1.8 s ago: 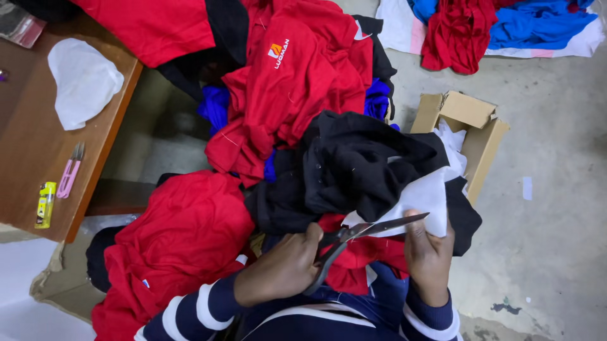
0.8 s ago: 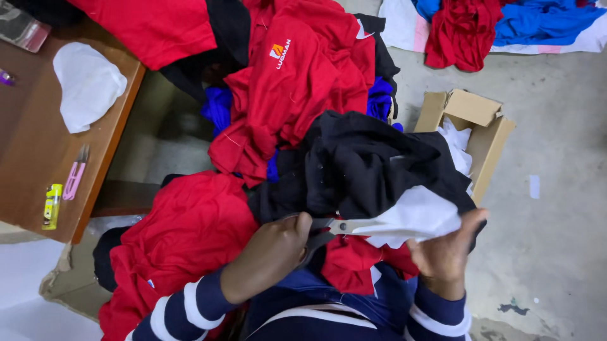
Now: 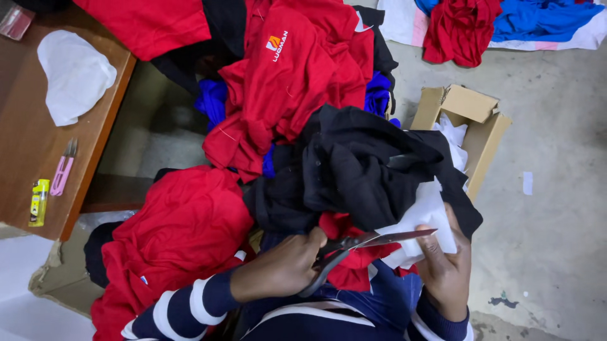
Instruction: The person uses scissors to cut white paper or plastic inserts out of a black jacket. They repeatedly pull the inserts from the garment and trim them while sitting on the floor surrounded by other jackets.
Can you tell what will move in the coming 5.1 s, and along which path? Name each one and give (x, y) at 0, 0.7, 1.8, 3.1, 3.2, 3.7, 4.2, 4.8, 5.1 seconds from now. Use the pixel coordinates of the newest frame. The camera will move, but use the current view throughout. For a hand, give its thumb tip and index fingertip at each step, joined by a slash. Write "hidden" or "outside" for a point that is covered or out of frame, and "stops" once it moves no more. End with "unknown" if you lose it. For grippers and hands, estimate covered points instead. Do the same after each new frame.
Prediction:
large black-handled scissors: (351, 243) (352, 232) (350, 252) (324, 259) (324, 256) (344, 255) (349, 200) (336, 142) (338, 146)
black and red jacket: (375, 175) (380, 178) (376, 179) (376, 174) (377, 176) (377, 175) (388, 182) (410, 173) (409, 172)
white backing sheet: (421, 225) (412, 236) (424, 233) (422, 246) (412, 246) (399, 261) (379, 259) (461, 146) (448, 148)
left hand: (334, 273)/(321, 258) (312, 258)/(312, 243) (323, 278)/(311, 266) (285, 289)/(293, 273) (288, 287)/(293, 272) (318, 288)/(312, 271) (331, 243)/(326, 233) (345, 184)/(338, 165) (349, 190)/(340, 168)
right hand: (424, 233)/(416, 228) (423, 240)/(417, 220) (415, 247)/(404, 245) (423, 247)/(422, 237) (415, 252)/(424, 271) (401, 264)/(398, 259) (380, 267)/(378, 242) (471, 148)/(477, 161) (472, 147)/(467, 158)

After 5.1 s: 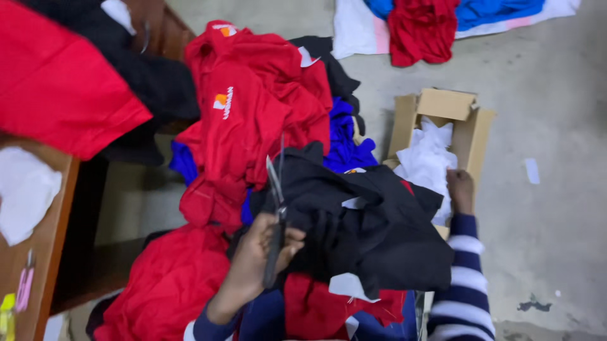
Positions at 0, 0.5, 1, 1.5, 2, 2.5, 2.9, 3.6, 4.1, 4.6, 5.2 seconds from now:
large black-handled scissors: (281, 208) (356, 216) (276, 198) (306, 204) (320, 198) (270, 204) (207, 210) (255, 190) (265, 245) (280, 313) (306, 317)
black and red jacket: (356, 227) (331, 228) (323, 263) (329, 241) (332, 234) (319, 264) (295, 291) (323, 250) (313, 269) (317, 247) (302, 259)
white backing sheet: hidden hidden (309, 314) (334, 231) (349, 278) (349, 256) (298, 262) (343, 245) (319, 247) (385, 232) (349, 253)
left hand: (299, 255)/(288, 231) (362, 266)/(355, 240) (296, 242)/(282, 223) (316, 239)/(299, 218) (332, 237)/(321, 216) (287, 269)/(282, 241) (255, 278)/(254, 257) (293, 221)/(280, 199) (288, 300)/(275, 276) outside outside
right hand: (445, 162)/(445, 173) (376, 205)/(380, 195) (327, 248)/(329, 238) (381, 219)/(375, 203) (367, 243)/(370, 223) (407, 248)/(419, 226) (331, 301)/(310, 279) (359, 288)/(348, 273) (322, 296)/(328, 267) (398, 269)/(389, 238) (347, 299)/(369, 257)

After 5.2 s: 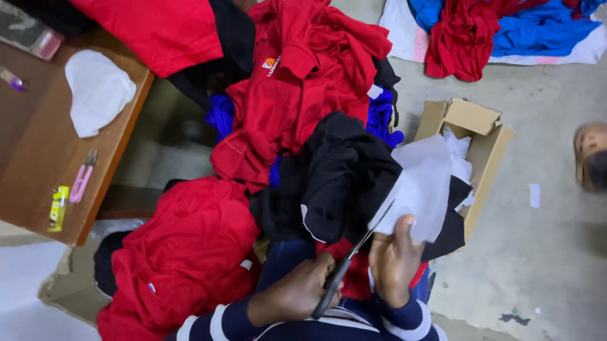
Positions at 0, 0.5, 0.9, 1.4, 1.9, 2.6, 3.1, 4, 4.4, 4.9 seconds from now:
large black-handled scissors: (355, 250) (363, 238) (354, 228) (325, 248) (337, 252) (358, 239) (341, 242) (346, 255) (345, 256) (352, 248)
white backing sheet: (417, 189) (403, 212) (395, 217) (382, 228) (436, 217) (418, 238) (419, 245) (416, 261) (393, 260) (372, 251)
left hand: (338, 300)/(334, 283) (351, 286)/(341, 268) (344, 273)/(334, 257) (277, 255)/(287, 245) (314, 283)/(310, 269) (333, 274)/(329, 259) (297, 252)/(303, 245) (307, 282)/(308, 264) (301, 289)/(308, 270) (313, 276)/(317, 262)
right hand: (415, 223)/(430, 199) (398, 240)/(409, 223) (383, 252)/(391, 238) (402, 231)/(394, 225) (425, 229)/(418, 221) (399, 257)/(409, 234) (454, 262)/(425, 237) (415, 273)/(411, 248) (386, 276)/(402, 247) (361, 267)/(381, 235)

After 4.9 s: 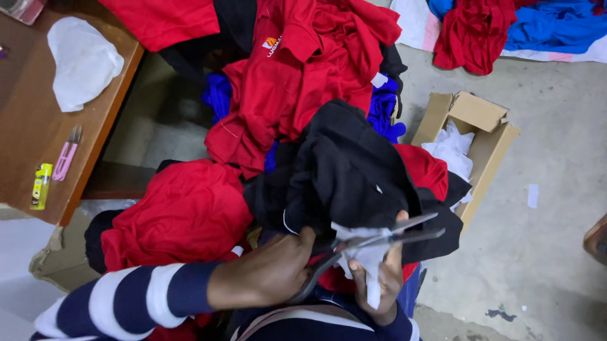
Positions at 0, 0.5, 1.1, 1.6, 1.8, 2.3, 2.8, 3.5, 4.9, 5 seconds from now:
large black-handled scissors: (345, 247) (366, 123) (345, 116) (341, 128) (327, 136) (310, 154) (290, 159) (289, 163) (333, 168) (333, 165)
black and red jacket: (360, 185) (384, 191) (389, 187) (374, 194) (373, 197) (363, 200) (364, 197) (365, 194) stops
white backing sheet: (365, 254) (492, 181) (453, 168) stops
white backing sheet: hidden hidden hidden hidden hidden hidden hidden (363, 224) (373, 177) (365, 183)
left hand: (302, 274)/(307, 259) (369, 162)/(361, 149) (361, 175)/(354, 162) (339, 167)/(316, 146) (326, 173)/(306, 161) (308, 197)/(288, 181) (310, 208)/(288, 193) (311, 214)/(299, 190) (329, 202)/(328, 201) (327, 213)/(322, 198)
right hand: (353, 268)/(376, 235) (503, 174)/(496, 161) (477, 182)/(473, 173) (387, 238)/(396, 241) (406, 261)/(414, 264) (357, 220)/(374, 196) (396, 217)/(414, 180) (361, 234)/(358, 232) (409, 162)/(395, 160) (396, 191)/(381, 181)

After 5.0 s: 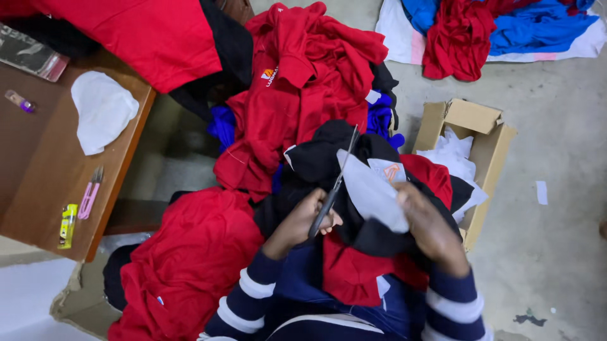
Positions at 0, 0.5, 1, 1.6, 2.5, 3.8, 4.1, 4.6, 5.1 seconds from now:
large black-handled scissors: (340, 178) (355, 192) (342, 177) (315, 196) (354, 205) (301, 160) (297, 166) (294, 167) (333, 209)
black and red jacket: (370, 201) (373, 206) (375, 204) (368, 206) (369, 206) (370, 205) (366, 207) (361, 207) (357, 198)
white backing sheet: (373, 192) (365, 207) (373, 206) (348, 211) (365, 200) (344, 194) (346, 194) (337, 191) (374, 192)
left hand: (339, 225)/(333, 211) (373, 241)/(348, 224) (358, 215)/(339, 206) (336, 241)/(321, 225) (375, 248)/(344, 227) (332, 204)/(323, 188) (333, 207)/(332, 189) (332, 205)/(329, 187) (360, 247)/(348, 237)
right hand: (403, 197)/(387, 189) (418, 227)/(404, 228) (387, 241)/(395, 232) (372, 226)/(370, 229) (383, 224)/(383, 240) (391, 213)/(395, 213) (381, 244)/(388, 228) (362, 231)/(357, 219) (396, 222)/(390, 220)

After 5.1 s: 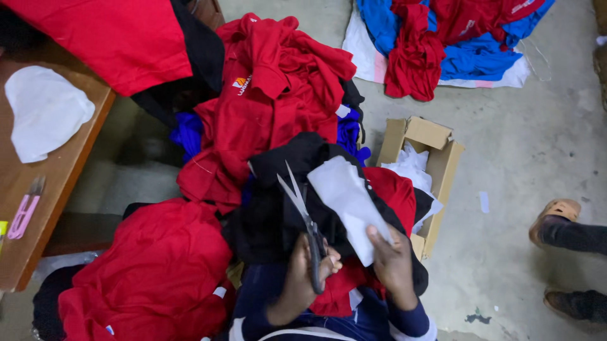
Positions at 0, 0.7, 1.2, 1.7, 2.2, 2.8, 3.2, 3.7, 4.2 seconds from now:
large black-handled scissors: (308, 222) (336, 226) (328, 267) (338, 251) (339, 234) (306, 230) (297, 249) (321, 248) (322, 247)
black and red jacket: (332, 210) (329, 204) (338, 202) (332, 199) (327, 197) stops
white backing sheet: (349, 204) (375, 186) (373, 188) (372, 200) (364, 202) (359, 212) (370, 230) (370, 238) (365, 247)
left hand: (335, 259)/(324, 250) (329, 264)/(320, 256) (318, 312)/(309, 305) (333, 296)/(323, 283) (341, 279)/(326, 266) (270, 263)/(275, 250) (267, 282)/(268, 266) (293, 283)/(289, 271) (300, 281)/(293, 270)
right hand: (370, 234)/(364, 232) (388, 212)/(379, 204) (384, 214)/(380, 199) (373, 233)/(364, 221) (363, 244)/(358, 226) (401, 213)/(367, 198) (372, 219)/(370, 211) (367, 236)/(364, 245) (358, 246)/(354, 243)

